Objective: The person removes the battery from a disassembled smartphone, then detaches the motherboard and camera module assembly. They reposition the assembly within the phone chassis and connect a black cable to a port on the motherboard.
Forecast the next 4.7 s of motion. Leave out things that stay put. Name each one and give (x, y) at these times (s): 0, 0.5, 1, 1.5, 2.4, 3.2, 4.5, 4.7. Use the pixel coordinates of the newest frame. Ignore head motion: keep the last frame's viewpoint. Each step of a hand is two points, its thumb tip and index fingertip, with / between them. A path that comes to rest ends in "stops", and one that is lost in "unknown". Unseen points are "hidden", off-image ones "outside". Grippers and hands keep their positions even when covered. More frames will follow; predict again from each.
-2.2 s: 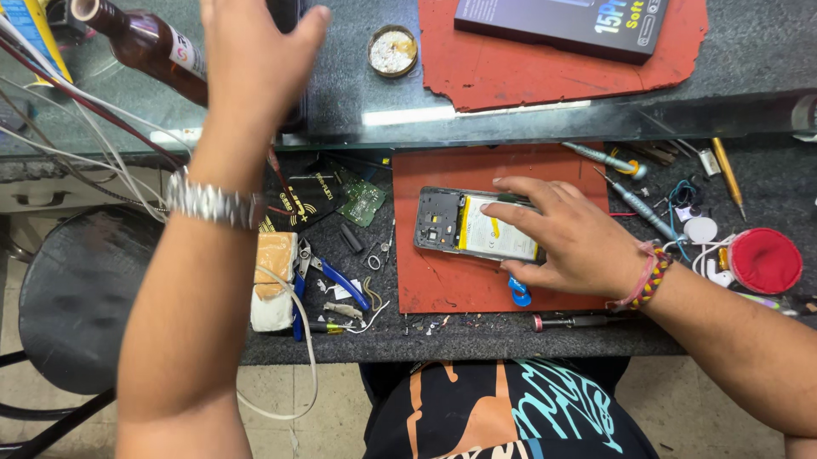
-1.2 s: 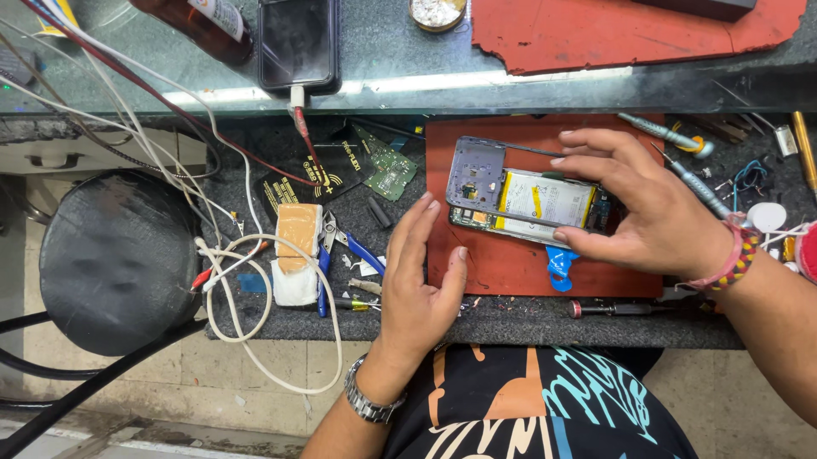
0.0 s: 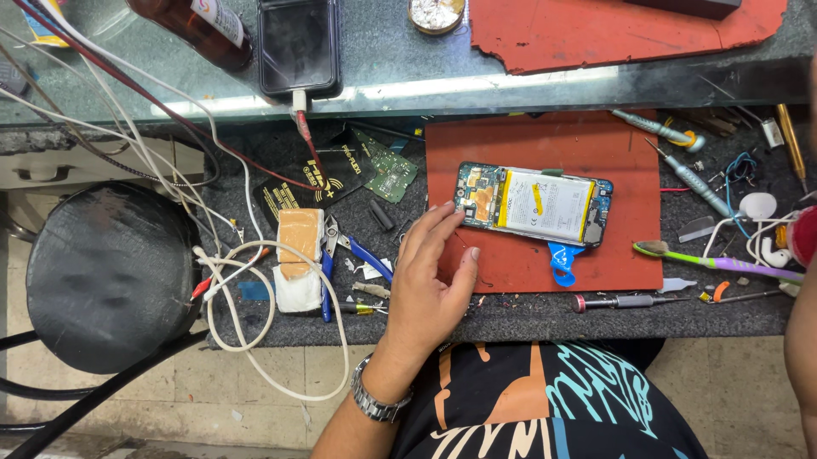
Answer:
opened smartphone chassis: (532, 204) (526, 203) (497, 224) (438, 240) (520, 212) stops
white and yellow phone battery: (545, 205) (541, 205) (519, 231) (449, 257) (506, 216) (504, 219) (690, 197) (690, 197)
blue-green phone motherboard: (479, 194) (479, 193) (454, 208) (417, 195) (558, 197) stops
blue plastic film piece: (564, 261) (564, 261) (557, 266) (550, 271) (780, 203) stops
left hand: (473, 256)/(458, 214) (462, 255)/(458, 225) (509, 258)/(495, 228) (442, 265)/(432, 223) (491, 214)/(496, 163) (492, 271)/(494, 184) (496, 268)/(505, 192) (496, 269)/(506, 194)

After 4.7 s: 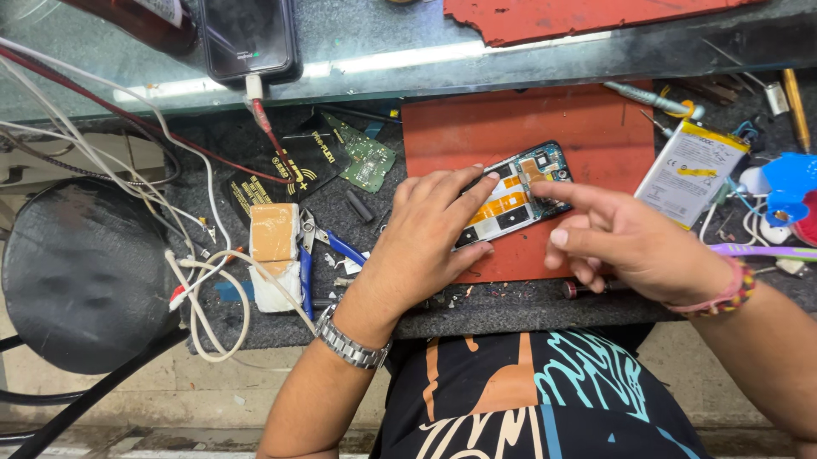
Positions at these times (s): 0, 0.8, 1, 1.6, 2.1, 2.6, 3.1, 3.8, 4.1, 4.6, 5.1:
blue-green phone motherboard: (544, 173) (546, 175) (545, 174) (548, 177) (543, 174) (540, 177) (538, 174) (585, 157) (622, 11) outside outside
left hand: (485, 255)/(492, 177) (486, 254)/(492, 181) (486, 255)/(493, 181) (485, 253)/(491, 182) (486, 255)/(490, 181) (487, 256)/(493, 178) (488, 257)/(494, 178) (485, 258)/(490, 180) (488, 254)/(490, 180) (487, 251)/(490, 179) (503, 232)/(479, 148)
right hand: (567, 232)/(544, 190) (558, 247)/(536, 210) (558, 234)/(533, 203) (514, 260)/(526, 179) (542, 226)/(530, 182) (533, 203)/(541, 140) (530, 201)/(541, 127) (602, 145)/(598, 114) (654, 30)/(650, 5) unknown

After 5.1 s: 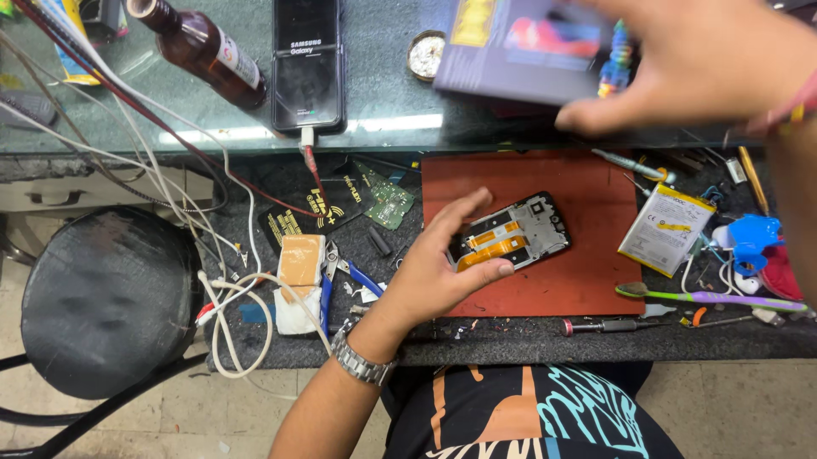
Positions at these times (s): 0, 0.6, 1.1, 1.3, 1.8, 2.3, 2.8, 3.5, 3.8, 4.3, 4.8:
blue-green phone motherboard: (562, 88) (562, 88) (562, 88) (562, 88) (562, 88) (562, 88) (562, 88) (563, 134) (480, 220) stops
dark printed 15Pro box lid: hidden (501, 123) (715, 26) (719, 47) stops
box tray with replacement screen: hidden (470, 215) (475, 214) (473, 213) (505, 132) (512, 50) (505, 49) stops
left hand: (506, 272)/(486, 197) (486, 268)/(487, 211) (487, 274)/(486, 207) (483, 274)/(480, 203) (485, 274)/(474, 186) (488, 256)/(489, 201) (466, 233)/(468, 202) (472, 235)/(481, 202) (464, 221)/(487, 202) stops

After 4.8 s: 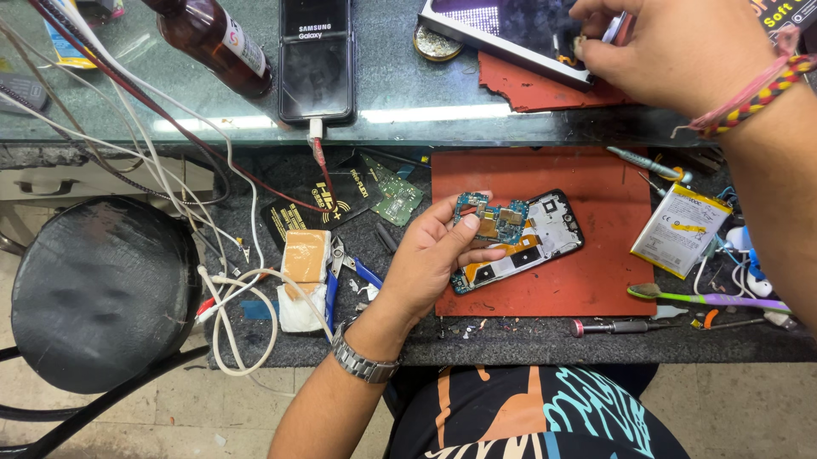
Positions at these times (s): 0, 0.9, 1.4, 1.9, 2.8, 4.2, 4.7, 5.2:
blue-green phone motherboard: (492, 219) (492, 221) (514, 235) (528, 223) (526, 231) (524, 235) (527, 228) (524, 228)
small black camera module: hidden hidden (575, 221) (550, 228) (544, 238) (542, 241) (546, 238) (540, 225)
left hand: (472, 216)/(491, 199) (478, 221)/(483, 205) (512, 235)/(517, 206) (536, 237)/(540, 197) (536, 243)/(539, 203) (533, 245)/(533, 215) (531, 242)/(525, 184) (524, 229)/(520, 206)
right hand: (583, 42)/(588, 13) (599, 29)/(603, 20) (590, 229)/(589, 215) (558, 239)/(562, 210) (563, 248)/(569, 224) (559, 250)/(568, 225) (561, 251)/(560, 230) (567, 239)/(557, 223)

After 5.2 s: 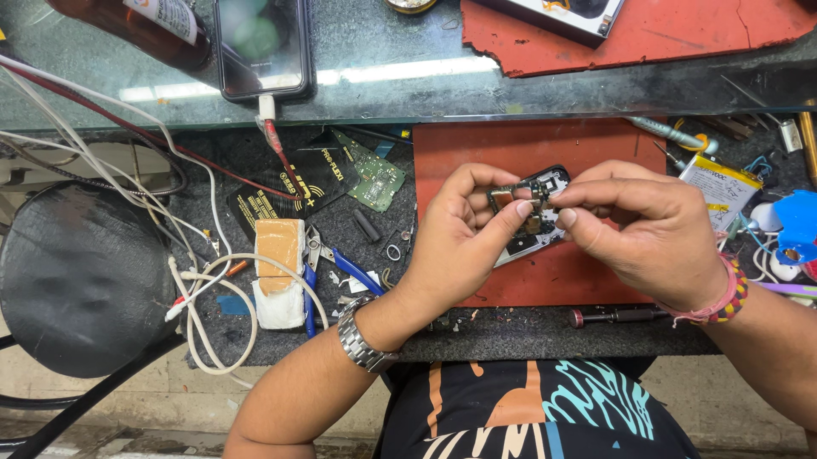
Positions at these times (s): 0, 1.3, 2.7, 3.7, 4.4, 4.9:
blue-green phone motherboard: (521, 207) (541, 195) (546, 204) (537, 198) (526, 185) (525, 189)
small black camera module: (539, 203) (534, 196) (521, 198) (513, 187) (499, 183) (498, 186)
left hand: (521, 208)/(516, 182) (529, 212)/(548, 182) (511, 205)/(527, 187) (511, 199)/(523, 167) (508, 196)/(502, 172) (511, 200)/(511, 155)
right hand: (568, 219)/(557, 201) (548, 207)/(553, 191) (545, 223)/(563, 167) (563, 180)/(562, 143) (601, 25)/(609, 18) (572, 181)/(571, 168)

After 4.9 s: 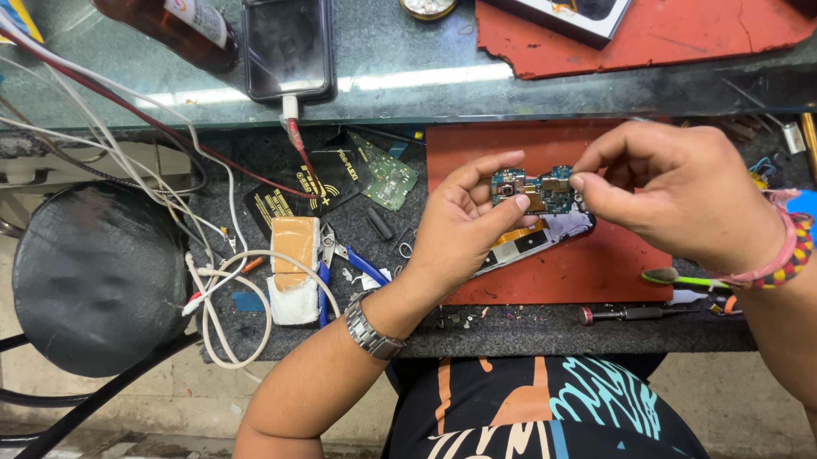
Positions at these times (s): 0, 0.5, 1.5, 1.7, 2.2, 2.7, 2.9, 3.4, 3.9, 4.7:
blue-green phone motherboard: (534, 190) (526, 188) (522, 183) (517, 180) (519, 186) (515, 200) (511, 201) (509, 206) (508, 206) (514, 193)
left hand: (520, 201)/(519, 157) (514, 198)/(513, 164) (511, 193)/(507, 169) (506, 190)/(500, 169) (514, 199)/(506, 175) (523, 207)/(512, 183) (523, 209)/(512, 185) (522, 211)/(513, 188) (524, 211)/(511, 188) (517, 202)/(501, 178)
right hand: (580, 181)/(579, 169) (563, 190)/(549, 174) (572, 178)/(558, 164) (567, 181)/(565, 165) (541, 210)/(542, 184) (544, 221)/(540, 198) (545, 223)/(540, 198) (551, 216)/(543, 197) (547, 215)/(543, 197) (555, 203)/(557, 181)

